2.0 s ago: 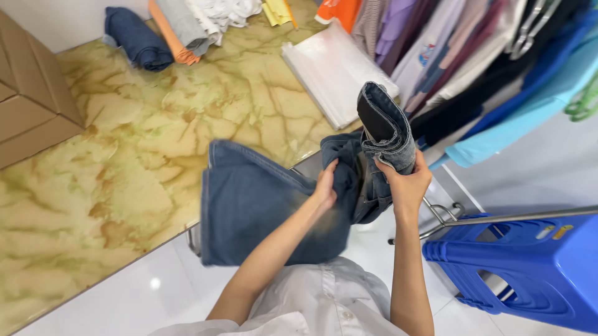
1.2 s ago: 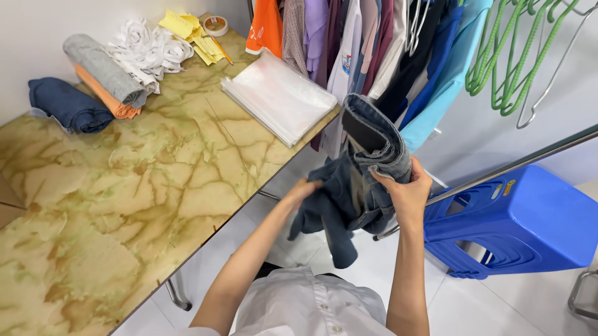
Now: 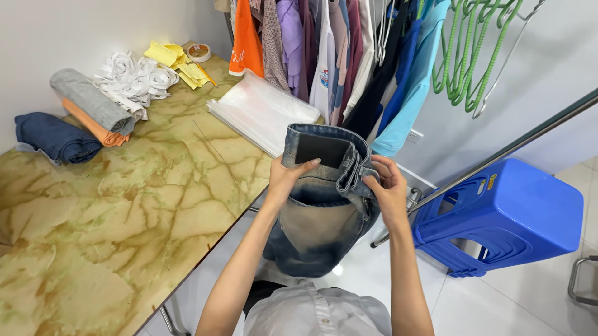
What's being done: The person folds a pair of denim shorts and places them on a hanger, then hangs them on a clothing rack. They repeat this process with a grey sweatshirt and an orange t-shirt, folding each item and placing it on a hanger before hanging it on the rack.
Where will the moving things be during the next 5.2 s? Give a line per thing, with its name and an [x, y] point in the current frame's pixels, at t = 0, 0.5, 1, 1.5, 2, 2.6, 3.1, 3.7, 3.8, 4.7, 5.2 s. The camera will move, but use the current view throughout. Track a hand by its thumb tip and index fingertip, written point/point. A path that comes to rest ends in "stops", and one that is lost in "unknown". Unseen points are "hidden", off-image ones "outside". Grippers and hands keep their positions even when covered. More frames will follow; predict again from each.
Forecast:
faded blue denim jeans: [322, 196] [324, 195] [335, 203] [331, 195] [325, 183] [316, 164] [297, 142] [299, 124] [299, 125] [303, 121] [306, 151]
silver wire hanger: [379, 33] [379, 33] [379, 33] [379, 33] [379, 33] [379, 33] [379, 33] outside outside outside outside
left hand: [322, 161]/[312, 151] [334, 189]/[335, 179] [328, 183]/[329, 175] [238, 157]/[239, 148] [226, 132]/[226, 123] [219, 117]/[217, 108] [221, 98]/[219, 93] [231, 93]/[233, 82] [233, 90]/[235, 80] [237, 94]/[235, 83] [233, 107]/[219, 89]
right hand: [362, 176]/[370, 154] [361, 172]/[364, 168] [353, 171]/[351, 166] [426, 136]/[422, 142] [428, 117]/[435, 112] [422, 85]/[407, 82] [391, 51]/[395, 54] [389, 50]/[402, 48] [391, 51]/[403, 50] [399, 49]/[381, 58] [422, 111]/[404, 125]

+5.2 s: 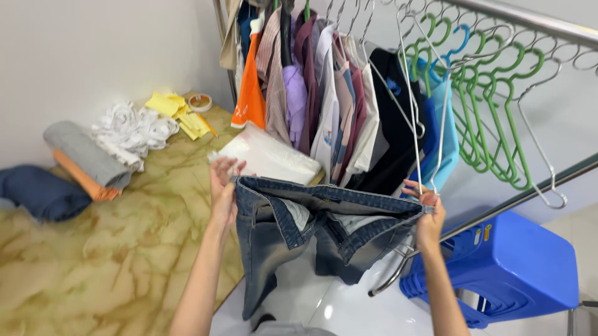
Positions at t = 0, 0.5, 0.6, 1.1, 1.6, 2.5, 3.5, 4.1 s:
faded blue denim jeans: [318, 229] [314, 271] [309, 278] [289, 292] [300, 277] [308, 280] [330, 292] [374, 296]
silver wire hanger: [430, 98] [293, 193] [281, 200] [264, 218] [306, 192] [327, 202] [338, 221] [396, 209]
left hand: [240, 179]/[226, 160] [217, 193]/[154, 201] [205, 196]/[151, 199] [177, 189]/[166, 192] [197, 185]/[205, 188] [215, 219]/[224, 222] [255, 213]/[255, 212] [292, 201]/[301, 187]
right hand: [437, 192]/[418, 203] [422, 222]/[412, 239] [409, 236]/[403, 256] [380, 294]/[387, 305] [393, 241]/[383, 238] [415, 230]/[405, 221] [413, 263]/[418, 269] [464, 255]/[460, 262]

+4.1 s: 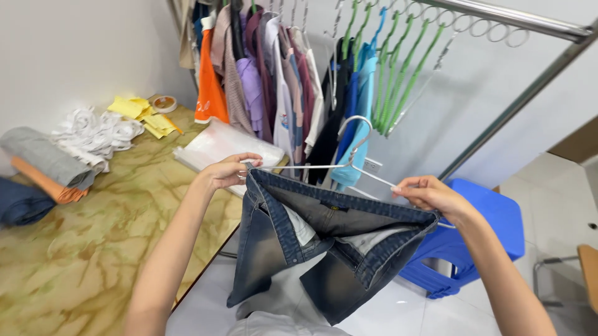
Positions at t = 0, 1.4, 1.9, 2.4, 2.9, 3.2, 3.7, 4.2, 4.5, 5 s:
faded blue denim jeans: [329, 241] [367, 239] [353, 206] [332, 164] [304, 126] [293, 89] [293, 92] [295, 103] [299, 115] [303, 121]
silver wire hanger: [346, 168] [383, 150] [362, 133] [358, 101] [331, 65] [328, 47] [323, 52] [315, 50] [323, 66] [323, 66]
cream white t-shirt: [314, 103] [314, 103] [319, 106] [301, 94] [289, 72] [286, 79] [284, 88] [286, 83] [291, 86] [299, 104]
left hand: [253, 171]/[261, 159] [335, 122]/[328, 124] [329, 119]/[329, 119] [305, 106]/[291, 108] [280, 108]/[274, 112] [283, 111]/[278, 116] [286, 113]/[283, 121] [287, 110]/[284, 118] [291, 120]/[288, 116] [297, 145]/[294, 136]
right hand: [395, 191]/[394, 197] [405, 184]/[403, 189] [380, 162]/[377, 166] [372, 121]/[363, 123] [329, 80]/[325, 83] [322, 59]/[319, 62] [318, 63]/[314, 67] [300, 80]/[306, 78] [315, 103]/[319, 92] [311, 119]/[325, 92]

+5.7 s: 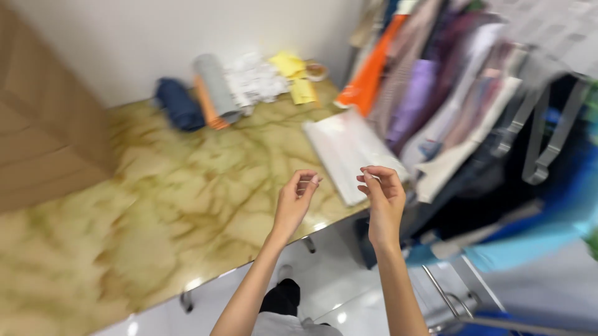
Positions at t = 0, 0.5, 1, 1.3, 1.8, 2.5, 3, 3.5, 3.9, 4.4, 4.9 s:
grey sweatshirt: [216, 87] [216, 87] [216, 87] [216, 87] [223, 93] [225, 158] [326, 209] [307, 221] [274, 220] [195, 216] [184, 225]
left hand: [316, 179]/[317, 174] [195, 164]/[203, 163] [106, 136]/[116, 135] [99, 133]/[109, 133] [149, 146]/[157, 146] [237, 146]/[239, 157] [307, 201]/[309, 186] [259, 166]/[256, 165] [197, 174]/[197, 168] [93, 217]/[84, 211] [192, 224]/[182, 216]
right hand: [367, 175]/[368, 171] [234, 164]/[235, 161] [211, 133]/[210, 132] [233, 118]/[245, 129] [243, 113]/[253, 123] [277, 172]/[297, 162] [329, 205]/[347, 193] [379, 219]/[359, 221] [330, 193]/[332, 194] [262, 180]/[278, 170] [233, 223]/[223, 213]

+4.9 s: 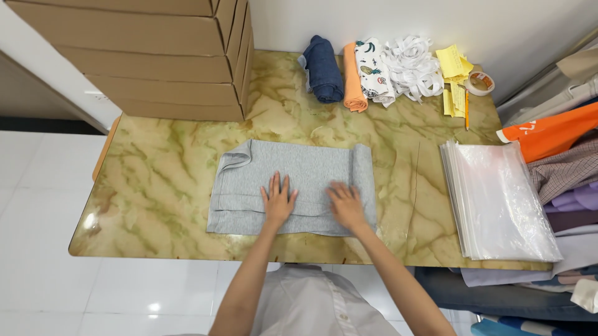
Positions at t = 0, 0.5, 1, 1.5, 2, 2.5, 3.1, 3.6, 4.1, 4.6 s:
grey sweatshirt: [294, 189] [320, 191] [321, 192] [316, 211] [330, 227] outside outside outside outside outside
left hand: [297, 189]/[288, 176] [295, 196]/[288, 182] [295, 204]/[288, 188] [295, 210]/[288, 215] [424, 270]/[405, 240] outside outside outside [551, 311]/[538, 322] [575, 292]/[565, 295]
right hand: [331, 204]/[325, 190] [375, 209]/[387, 191] [382, 202]/[409, 188] [383, 222]/[389, 220] [441, 257]/[442, 260] outside outside outside outside outside

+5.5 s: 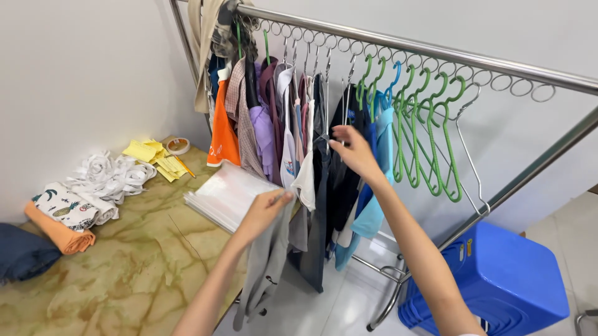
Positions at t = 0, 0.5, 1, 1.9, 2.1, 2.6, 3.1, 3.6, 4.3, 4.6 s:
grey sweatshirt: [266, 257] [291, 266] [271, 265] [265, 302] [254, 321] outside [254, 296] [277, 284] [303, 292] [306, 296]
silver wire hanger: [347, 103] [347, 103] [358, 97] [363, 196] [307, 217] [287, 214] [261, 241] [284, 237] [299, 244] [294, 255]
left hand: [291, 194]/[285, 210] [303, 197]/[300, 211] [280, 194]/[274, 211] [281, 248]/[268, 261] [268, 264]/[252, 281] [249, 273]/[235, 290] [155, 279]/[162, 292] [187, 265]/[197, 272] [221, 264]/[224, 265] [254, 262]/[254, 260]
right hand: [329, 143]/[335, 128] [338, 147]/[354, 129] [358, 131]/[354, 127] [354, 188]/[348, 215] [317, 194]/[318, 226] [268, 216]/[275, 246] [280, 225]/[293, 239] [308, 213]/[323, 229] [310, 223]/[321, 234] [306, 235]/[315, 241]

